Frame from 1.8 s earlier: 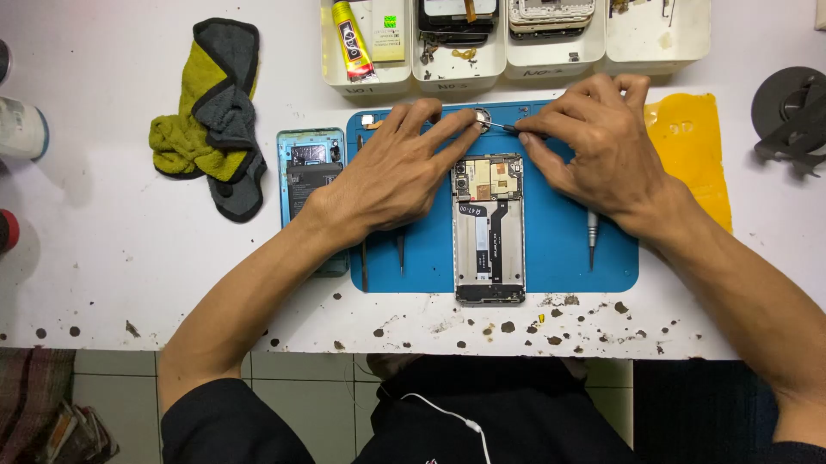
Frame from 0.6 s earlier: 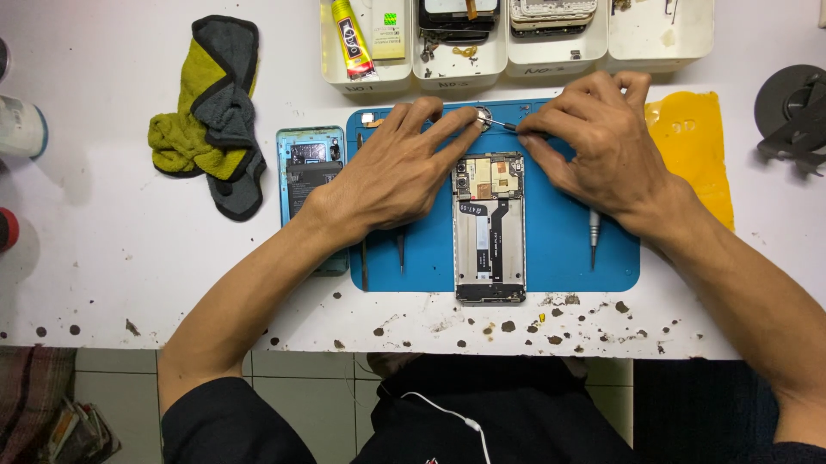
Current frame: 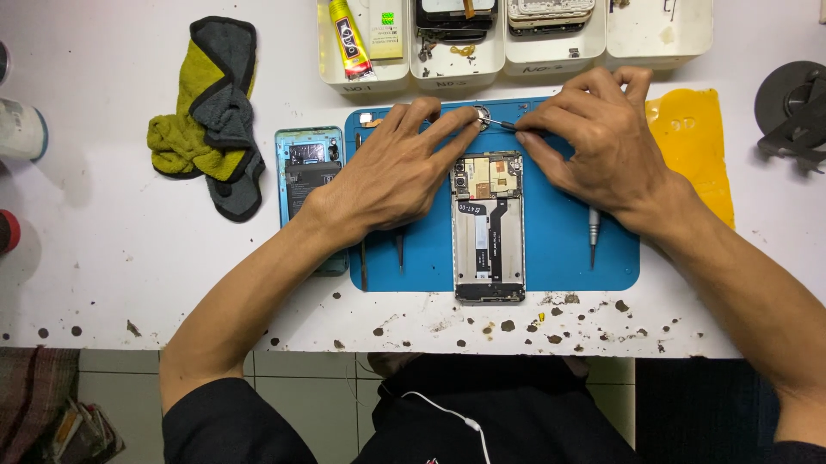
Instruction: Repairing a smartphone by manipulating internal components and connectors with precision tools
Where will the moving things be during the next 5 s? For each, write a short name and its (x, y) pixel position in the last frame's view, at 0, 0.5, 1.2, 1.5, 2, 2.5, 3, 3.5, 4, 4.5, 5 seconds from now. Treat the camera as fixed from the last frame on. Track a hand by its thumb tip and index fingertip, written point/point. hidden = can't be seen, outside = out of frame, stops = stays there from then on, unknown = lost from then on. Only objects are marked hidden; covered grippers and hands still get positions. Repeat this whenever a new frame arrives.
right hand: (514, 130)/(522, 123) (517, 134)/(524, 124) (509, 123)/(516, 119) (516, 132)/(525, 118) (518, 134)/(525, 124) (507, 132)/(511, 120) (523, 139)/(530, 126) (508, 132)/(514, 125) (503, 130)/(509, 119) (527, 142)/(529, 125) (526, 139)/(530, 124)

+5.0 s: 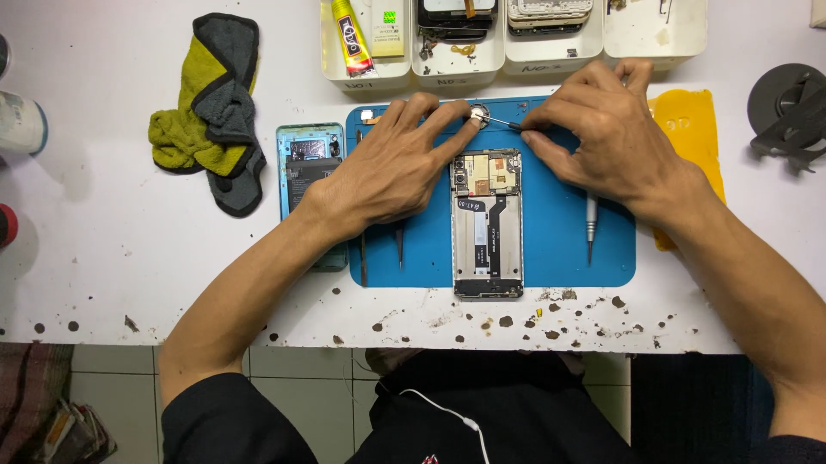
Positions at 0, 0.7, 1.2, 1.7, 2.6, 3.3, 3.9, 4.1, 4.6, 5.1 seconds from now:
small black-handled screwdriver: (516, 126) (505, 122) (515, 120) (516, 123) (518, 123) (523, 118) (512, 119) (536, 123) (543, 143) hidden
left hand: (436, 152)/(475, 121) (434, 151)/(475, 119) (437, 150)/(476, 119) (440, 152)/(475, 119) (435, 150)/(475, 118) (436, 152)/(474, 118) (433, 153)/(474, 121) (436, 151)/(475, 118) (445, 149)/(469, 114) (392, 190)/(420, 183)
right hand: (524, 138)/(529, 123) (511, 130)/(515, 118) (522, 133)/(529, 117) (525, 132)/(529, 118) (528, 135)/(532, 117) (532, 128)/(538, 114) (518, 128)/(520, 108) (555, 135)/(550, 118) (545, 159)/(530, 128) (556, 158)/(553, 132)

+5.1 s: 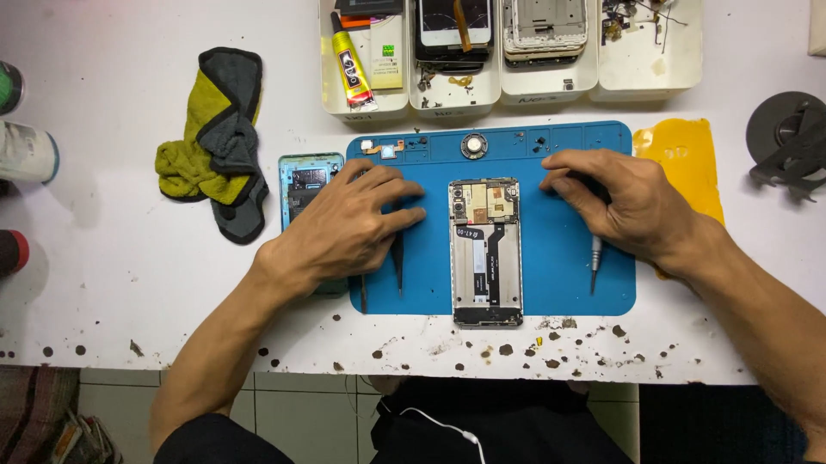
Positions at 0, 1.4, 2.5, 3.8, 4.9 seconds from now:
black tweezers: (396, 249) (411, 254) (409, 252) (431, 239) (627, 150)
left hand: (392, 220)/(420, 213) (389, 237)/(408, 238) (397, 240)/(402, 238) (405, 228)/(441, 239) (457, 226)/(454, 201)
right hand: (554, 189)/(550, 164) (557, 172)/(555, 133) (532, 222)/(532, 179) (544, 210)/(535, 201) (578, 176)/(586, 162)

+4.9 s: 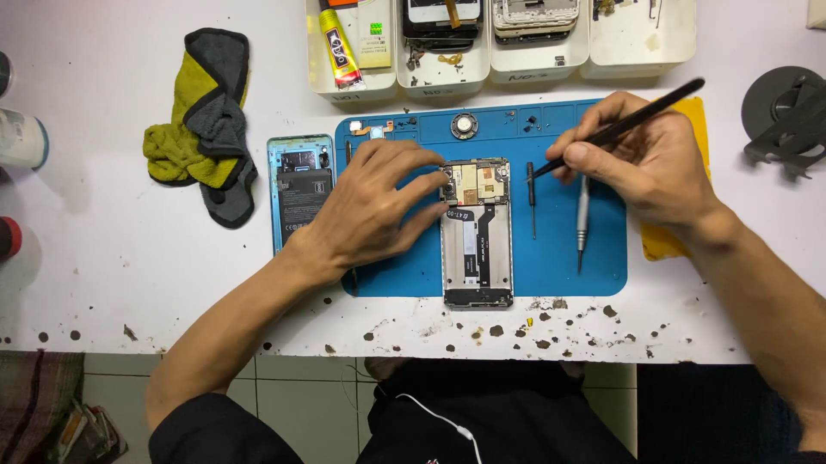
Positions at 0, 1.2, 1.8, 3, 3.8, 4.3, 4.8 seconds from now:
black tweezers: (619, 128) (592, 183) (588, 184) (578, 209) (585, 203) (579, 202) (571, 215)
right hand: (569, 153)/(577, 140) (552, 181)/(555, 176) (548, 183)/(550, 178) (526, 195)/(534, 190) (534, 193)/(544, 188) (531, 193)/(538, 188) (525, 201)/(537, 195)

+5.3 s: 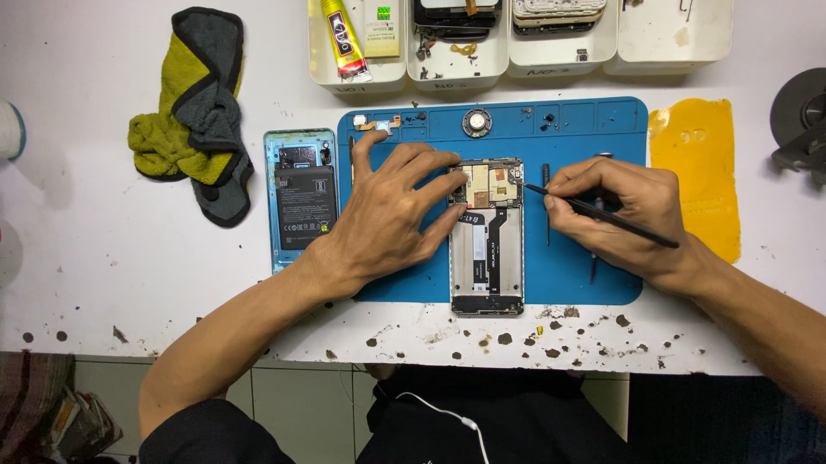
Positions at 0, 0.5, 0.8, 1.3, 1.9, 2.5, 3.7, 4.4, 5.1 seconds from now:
black tweezers: (599, 215) (604, 199) (624, 170) (618, 163) (611, 166) (607, 140) stops
left hand: (464, 206)/(464, 180) (460, 209)/(489, 185) stops
right hand: (548, 200)/(557, 193) (548, 202)/(547, 179) (565, 174)/(566, 158) (556, 175)/(563, 169) (552, 176)/(560, 172) (550, 163)/(556, 155) (553, 156)/(557, 152) stops

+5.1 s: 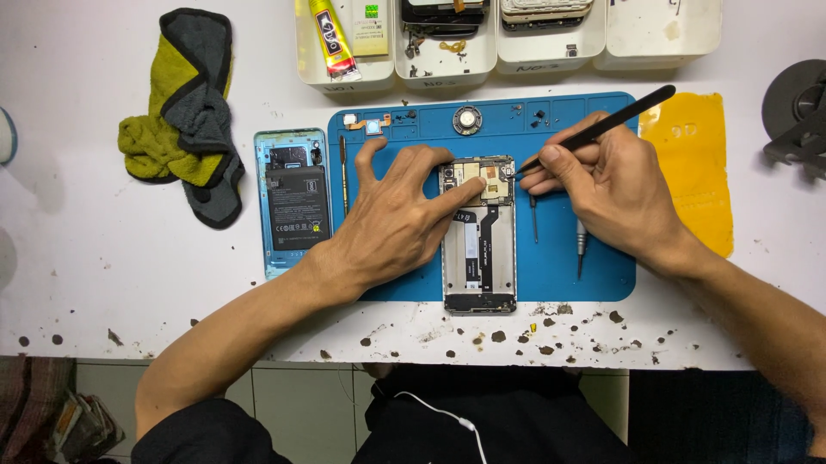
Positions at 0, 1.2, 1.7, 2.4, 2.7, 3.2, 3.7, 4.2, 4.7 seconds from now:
black tweezers: (595, 131) (593, 130) (596, 131) (592, 131) (592, 132) (589, 134) (596, 137) (554, 165) (421, 205)
left hand: (453, 203)/(481, 182) (453, 203)/(483, 182) (454, 203)/(482, 182) (450, 203)/(483, 181) (450, 205)/(482, 183) (450, 201)/(482, 184) (460, 202)/(466, 186) (394, 153)/(405, 113) (336, 175)/(340, 158)
right hand: (540, 151)/(543, 151) (541, 151)/(542, 150) (542, 152)/(548, 148) (541, 152)/(544, 151) (541, 151)/(546, 150) (537, 156)/(541, 155) (540, 156)/(546, 157) (519, 213)/(515, 183) (417, 221)/(428, 228)

